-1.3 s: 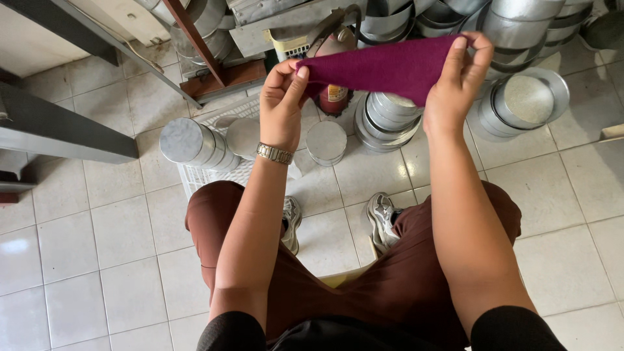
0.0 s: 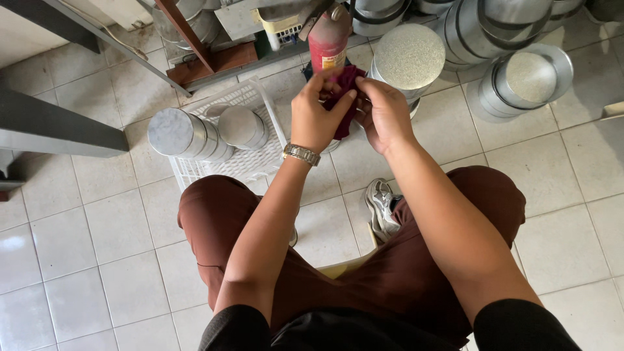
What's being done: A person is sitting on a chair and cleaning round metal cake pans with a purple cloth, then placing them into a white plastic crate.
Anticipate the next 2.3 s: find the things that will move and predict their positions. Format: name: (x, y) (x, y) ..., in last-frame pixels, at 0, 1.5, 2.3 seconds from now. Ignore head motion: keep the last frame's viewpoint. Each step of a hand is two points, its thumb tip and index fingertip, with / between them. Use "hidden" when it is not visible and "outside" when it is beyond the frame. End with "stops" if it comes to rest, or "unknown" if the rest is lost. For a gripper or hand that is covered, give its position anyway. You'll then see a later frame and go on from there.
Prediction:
purple cloth: (346, 96) (335, 104) (351, 96)
left hand: (353, 97)/(343, 77) (333, 113)/(317, 108) (202, 133)/(180, 119)
right hand: (357, 85)/(358, 91) (350, 106)/(331, 93) (359, 93)/(354, 79)

